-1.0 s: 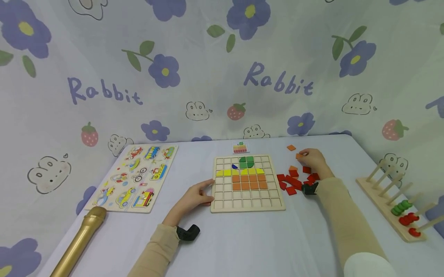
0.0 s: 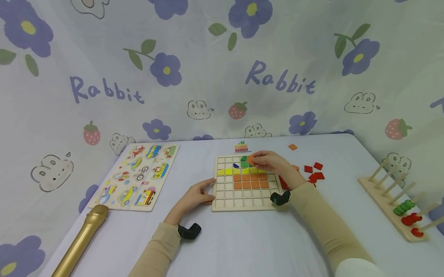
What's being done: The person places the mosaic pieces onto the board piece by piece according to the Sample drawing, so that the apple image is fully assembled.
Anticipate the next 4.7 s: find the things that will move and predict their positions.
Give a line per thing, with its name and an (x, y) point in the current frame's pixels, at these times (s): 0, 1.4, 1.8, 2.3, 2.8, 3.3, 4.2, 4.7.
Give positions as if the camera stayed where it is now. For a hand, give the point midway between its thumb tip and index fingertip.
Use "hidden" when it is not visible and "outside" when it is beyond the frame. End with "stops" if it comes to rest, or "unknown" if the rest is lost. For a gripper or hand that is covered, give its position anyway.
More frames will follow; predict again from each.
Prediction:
orange square tile: (251, 160) (229, 178) stops
orange square tile: (296, 168) (296, 168) (296, 168) (295, 168) (293, 164) (268, 160) (229, 185) (229, 186)
right hand: (249, 159) (248, 164) (283, 163) (291, 170) (292, 162) (264, 159) (226, 186) (276, 172)

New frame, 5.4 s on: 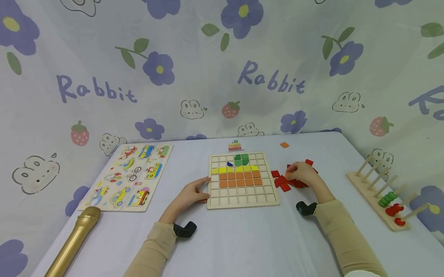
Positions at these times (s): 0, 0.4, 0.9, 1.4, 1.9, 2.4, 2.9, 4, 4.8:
orange square tile: (291, 170) (291, 167) (260, 165) (215, 173) (214, 178) stops
orange square tile: (284, 145) (284, 145) (284, 145) (284, 145) (284, 145) (284, 145) (284, 145) (265, 146) (214, 182)
right hand: (285, 176) (283, 172) (256, 164) (212, 172) (210, 177) (235, 159) (284, 145) (261, 145) (209, 181)

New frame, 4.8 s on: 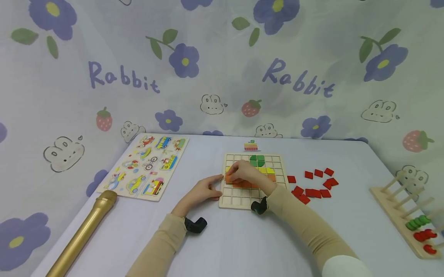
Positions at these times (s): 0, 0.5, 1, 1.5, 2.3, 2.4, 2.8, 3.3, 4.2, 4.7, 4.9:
red square tile: (291, 179) (291, 179) (291, 179) (291, 179) (294, 175) (292, 173) (267, 173) (229, 189) stops
right hand: (224, 179) (224, 183) (234, 174) (278, 170) (290, 176) (288, 173) (263, 172) (226, 189) (256, 173) (300, 170) (305, 170)

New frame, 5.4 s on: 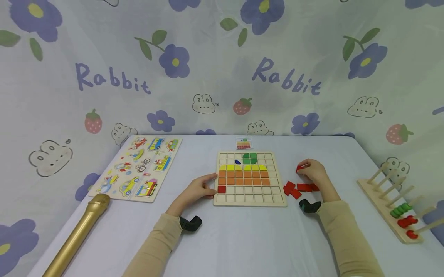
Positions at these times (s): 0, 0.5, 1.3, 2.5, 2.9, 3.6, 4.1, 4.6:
red square tile: (301, 167) (282, 168) (232, 188) stops
red square tile: (323, 176) (323, 176) (323, 176) (323, 176) (322, 176) (321, 176) (313, 167) (269, 175)
right hand: (296, 170) (279, 166) (228, 188) (274, 169) (309, 170) (322, 176) (311, 167) (267, 173)

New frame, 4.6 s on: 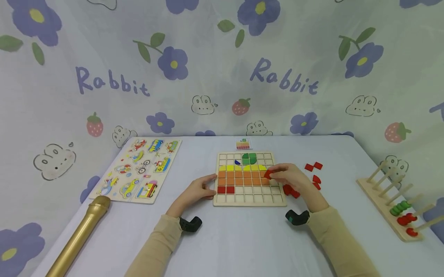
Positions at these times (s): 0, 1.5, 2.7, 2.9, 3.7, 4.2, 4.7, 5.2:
red square tile: (268, 175) (240, 190) stops
red square tile: (309, 167) hidden (292, 163) (274, 168) (249, 189) stops
right hand: (266, 173) (304, 164) (290, 162) (273, 168) (246, 189) (255, 182) (307, 168) (314, 177)

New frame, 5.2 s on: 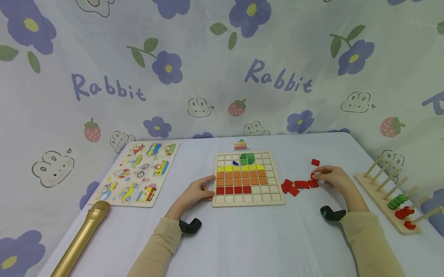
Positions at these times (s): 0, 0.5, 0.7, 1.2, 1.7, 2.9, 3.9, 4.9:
red square tile: (305, 185) (306, 182) (307, 179) (290, 172) (258, 189) stops
red square tile: (298, 184) (298, 184) (298, 184) (298, 184) (298, 184) (298, 184) (291, 175) (265, 188)
right hand: (312, 174) (302, 185) (305, 181) (289, 171) (256, 188) (289, 176) (288, 176) (264, 184)

